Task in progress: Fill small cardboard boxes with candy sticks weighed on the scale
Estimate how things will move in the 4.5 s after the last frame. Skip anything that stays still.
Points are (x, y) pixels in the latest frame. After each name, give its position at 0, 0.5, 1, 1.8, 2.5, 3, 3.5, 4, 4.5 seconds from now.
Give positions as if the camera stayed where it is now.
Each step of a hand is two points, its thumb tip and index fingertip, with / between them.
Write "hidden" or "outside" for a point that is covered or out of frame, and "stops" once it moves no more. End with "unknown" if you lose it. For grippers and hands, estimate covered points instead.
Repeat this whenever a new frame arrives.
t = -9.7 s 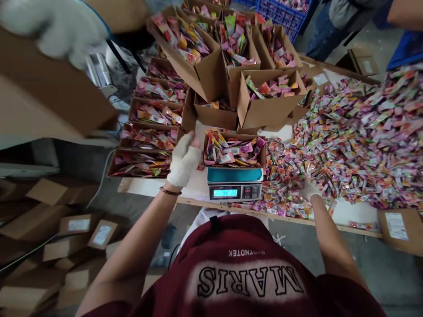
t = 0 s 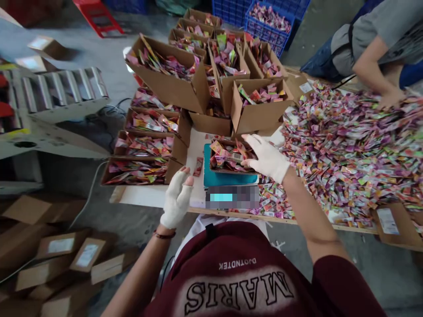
small cardboard box of candy sticks: (233, 156) (233, 156) (233, 156) (240, 157) hidden hidden hidden hidden (134, 102)
small cardboard box of candy sticks: (262, 105) (262, 105) (262, 105) (262, 105) (262, 105) (262, 105) (255, 97) (252, 96) (237, 100)
left hand: (192, 178)/(191, 169) (197, 163)/(196, 155) (228, 157)/(233, 145) (236, 172)/(239, 169) unknown
right hand: (246, 155)/(244, 136) (270, 197)/(271, 195) (293, 189)/(291, 189) (290, 177)/(291, 165) (280, 149)/(275, 144) (266, 118)/(269, 114) unknown

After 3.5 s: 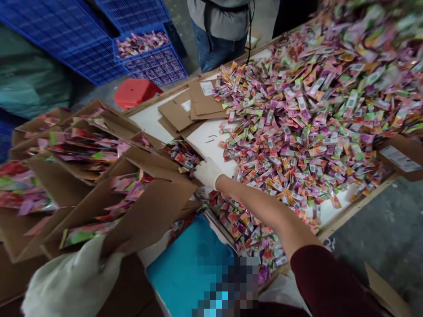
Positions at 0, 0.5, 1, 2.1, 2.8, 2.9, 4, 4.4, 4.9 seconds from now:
small cardboard box of candy sticks: (184, 161) (188, 162) (187, 164) (197, 293) outside outside outside outside (172, 311)
small cardboard box of candy sticks: (402, 156) (402, 156) (402, 156) (402, 156) (402, 156) (402, 156) (402, 156) (402, 156) (348, 192)
small cardboard box of candy sticks: (122, 210) (118, 211) (106, 230) (84, 268) stops
left hand: (117, 244)/(113, 241) (111, 250)/(106, 240) (79, 272)/(87, 262) outside outside outside outside outside outside/(202, 304)

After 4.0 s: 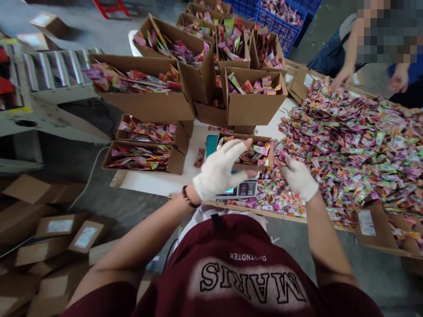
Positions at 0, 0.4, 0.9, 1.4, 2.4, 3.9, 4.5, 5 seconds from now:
small cardboard box of candy sticks: (246, 153) (246, 153) (243, 151) (207, 155) (110, 124) (93, 124) stops
small cardboard box of candy sticks: (380, 228) (380, 228) (328, 218) (301, 200) (233, 156) stops
orange wrapped candy stick: hidden hidden hidden hidden hidden (269, 124) (276, 145) hidden
left hand: (253, 170)/(252, 143) (201, 153)/(200, 143) (251, 171)/(251, 165) (206, 176)/(212, 177) (141, 139)/(132, 140) (258, 130)/(265, 132) (197, 146)/(201, 140) (199, 155)/(202, 151)
right hand: (277, 166)/(277, 169) (290, 178)/(291, 176) (317, 214)/(324, 213) unknown

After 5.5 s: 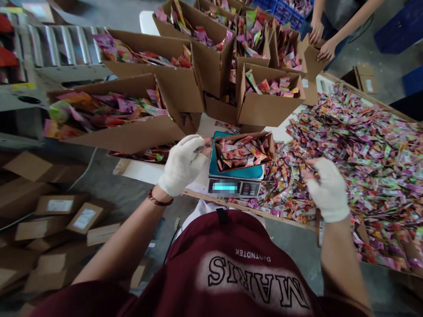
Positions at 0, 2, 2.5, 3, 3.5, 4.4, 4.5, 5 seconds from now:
small cardboard box of candy sticks: (114, 116) (114, 116) (101, 144) (104, 146) stops
small cardboard box of candy sticks: (344, 236) hidden hidden (317, 204) (241, 160) stops
left hand: (207, 149)/(210, 147) (210, 195)/(211, 196) (93, 129)/(36, 110) (97, 116)/(38, 94) (84, 149)/(20, 121) (219, 174)/(222, 155) (227, 174)/(230, 154) (222, 175)/(218, 151)

